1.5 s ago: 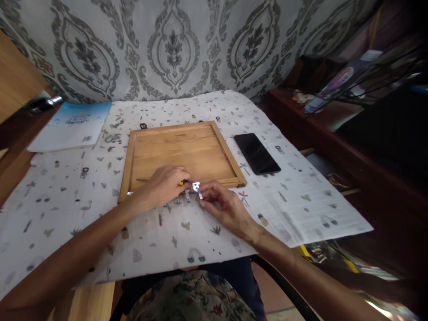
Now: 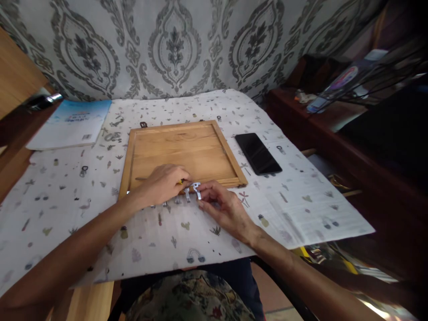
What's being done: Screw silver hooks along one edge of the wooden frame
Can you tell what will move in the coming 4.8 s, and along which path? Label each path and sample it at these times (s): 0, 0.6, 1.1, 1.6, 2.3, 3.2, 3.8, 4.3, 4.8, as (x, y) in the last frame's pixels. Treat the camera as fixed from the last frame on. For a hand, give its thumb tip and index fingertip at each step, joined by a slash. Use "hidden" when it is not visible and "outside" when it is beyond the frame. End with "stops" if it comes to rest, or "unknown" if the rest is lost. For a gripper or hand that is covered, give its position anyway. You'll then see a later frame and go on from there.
small yellow-handled screwdriver: (180, 182) (182, 183) (181, 184) (183, 186) (181, 187) (181, 183) (180, 182) (176, 179) (171, 172)
silver metal hook: (197, 190) (198, 190) (198, 191) (199, 191) (198, 190) (198, 191) (198, 190) (201, 189) (206, 189)
left hand: (184, 182)/(186, 190) (189, 183)/(186, 191) (189, 183)/(188, 191) (192, 182)/(183, 191) (189, 183)/(184, 191) (190, 184)/(186, 191) (190, 183)/(189, 190) (185, 178)/(185, 185) (183, 170)/(184, 177)
right hand: (199, 202)/(196, 191) (198, 202)/(197, 189) (208, 194)/(196, 190) (211, 196)/(197, 191) (209, 194)/(199, 192) (205, 200)/(197, 189) (198, 198)/(198, 202) (202, 197)/(202, 203) (209, 196)/(209, 203)

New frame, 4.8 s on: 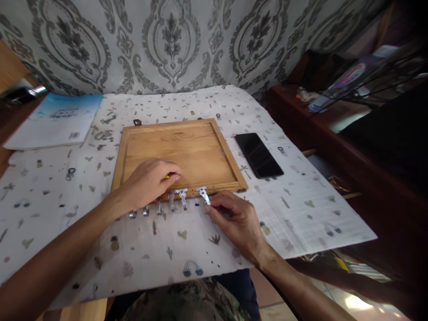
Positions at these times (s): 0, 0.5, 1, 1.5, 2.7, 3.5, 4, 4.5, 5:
small yellow-handled screwdriver: (167, 177) (131, 186) (133, 185) hidden hidden hidden hidden hidden hidden
left hand: (179, 174)/(180, 181) (179, 186)/(195, 192) (180, 188)/(198, 194) (176, 181)/(185, 186) (173, 184)/(185, 189) (174, 186)/(186, 194) (178, 189)/(180, 200) (174, 193)/(175, 202) (176, 183)/(183, 195)
right hand: (207, 203)/(208, 210) (207, 203)/(208, 210) (207, 203)/(209, 210) (207, 204)/(208, 210) (196, 204)/(198, 213) (197, 204)/(199, 213) (197, 204)/(199, 213) (198, 204)/(198, 214) (202, 202)/(201, 209)

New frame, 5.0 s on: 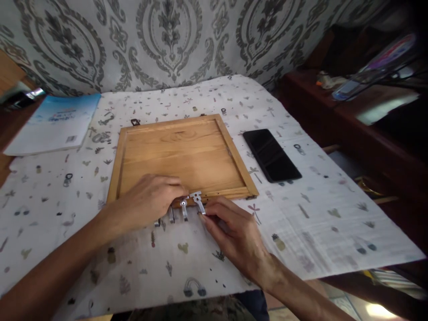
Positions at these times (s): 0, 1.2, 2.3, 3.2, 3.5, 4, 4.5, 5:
small yellow-handled screwdriver: hidden (77, 155) (80, 160) (140, 214) (140, 219) (135, 227) (158, 198) (159, 201)
silver metal hook: (199, 202) (196, 203) (196, 204) (205, 202) (213, 194) (218, 194) stops
silver metal hook: hidden hidden (104, 136) (188, 187) (190, 192) (189, 201) (192, 204) (200, 213)
left hand: (175, 191)/(184, 203) (86, 120)/(93, 121) (111, 142)/(107, 143) (188, 192)/(180, 198) (191, 199)/(182, 208) (190, 208)/(181, 213) (194, 212)/(190, 217) (194, 213)/(196, 207)
right hand: (203, 213)/(202, 221) (196, 216)/(198, 220) (195, 216)/(199, 221) (207, 218)/(205, 224) (216, 207)/(214, 214) (214, 223)/(214, 219) (185, 229)/(183, 224) (201, 228)/(205, 226)

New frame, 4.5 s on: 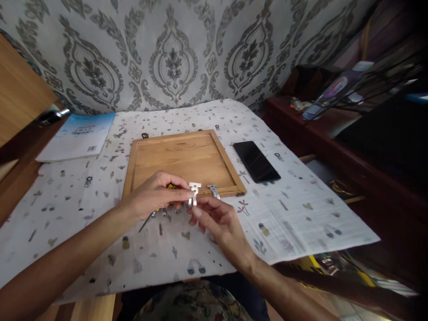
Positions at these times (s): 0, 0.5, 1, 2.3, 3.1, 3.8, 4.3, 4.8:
silver metal hook: (195, 192) (201, 198) stops
left hand: (197, 196)/(193, 202) (196, 197)/(198, 195) (195, 191)/(190, 201) (183, 192)/(192, 197) (184, 195)/(188, 199) (184, 191)/(188, 200) (179, 189)/(185, 196) (181, 191)/(191, 196)
right hand: (190, 208)/(188, 208) (201, 205)/(204, 209) (194, 212)/(199, 218) (197, 204)/(203, 215) (199, 209)/(200, 218) stops

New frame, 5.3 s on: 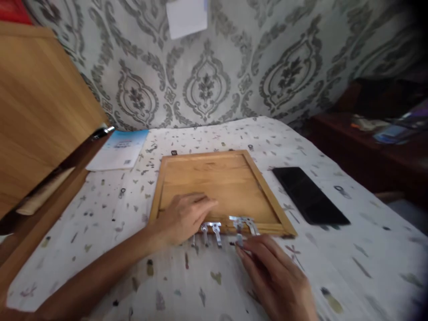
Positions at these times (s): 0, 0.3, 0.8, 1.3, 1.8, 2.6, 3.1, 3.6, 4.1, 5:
small yellow-handled screwdriver: hidden (150, 178) (140, 171) (133, 165) (108, 185) (159, 186) (154, 233) (156, 236) (159, 222) (162, 205)
silver metal hook: (250, 225) (254, 226) (220, 207) (189, 189) hidden hidden hidden hidden hidden hidden
silver metal hook: (238, 228) (247, 229) (218, 207) (191, 188) hidden hidden hidden hidden hidden hidden
silver metal hook: hidden hidden hidden (147, 151) (124, 166) (177, 193) (205, 212) (204, 227) (219, 225) (225, 234)
left hand: (208, 205)/(217, 206) (163, 153)/(167, 152) (159, 142)/(155, 140) (148, 145)/(149, 148) (132, 160)/(132, 167) (177, 186)/(172, 199) (196, 201)/(200, 205) (198, 210)/(203, 214) (182, 200)/(186, 199) (172, 203)/(175, 205)
right hand: (240, 251)/(235, 250) (249, 245)/(246, 241) unknown

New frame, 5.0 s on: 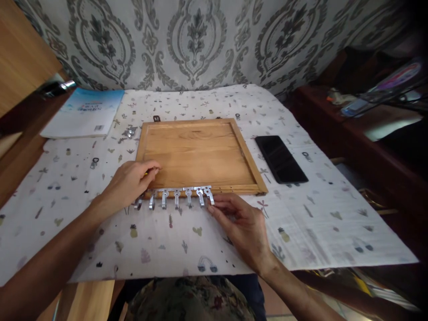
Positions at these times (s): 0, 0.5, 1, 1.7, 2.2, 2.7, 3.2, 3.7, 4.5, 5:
left hand: (157, 170)/(160, 173) (174, 177)/(176, 182) (172, 179)/(174, 183) (188, 181)/(203, 187) (192, 188)/(203, 192) (191, 185)/(202, 190) (189, 185)/(201, 190) (189, 182)/(195, 189) (193, 184)/(204, 189) (191, 186)/(204, 190)
right hand: (209, 205)/(211, 201) (211, 206)/(211, 202) (215, 205)/(214, 201) stops

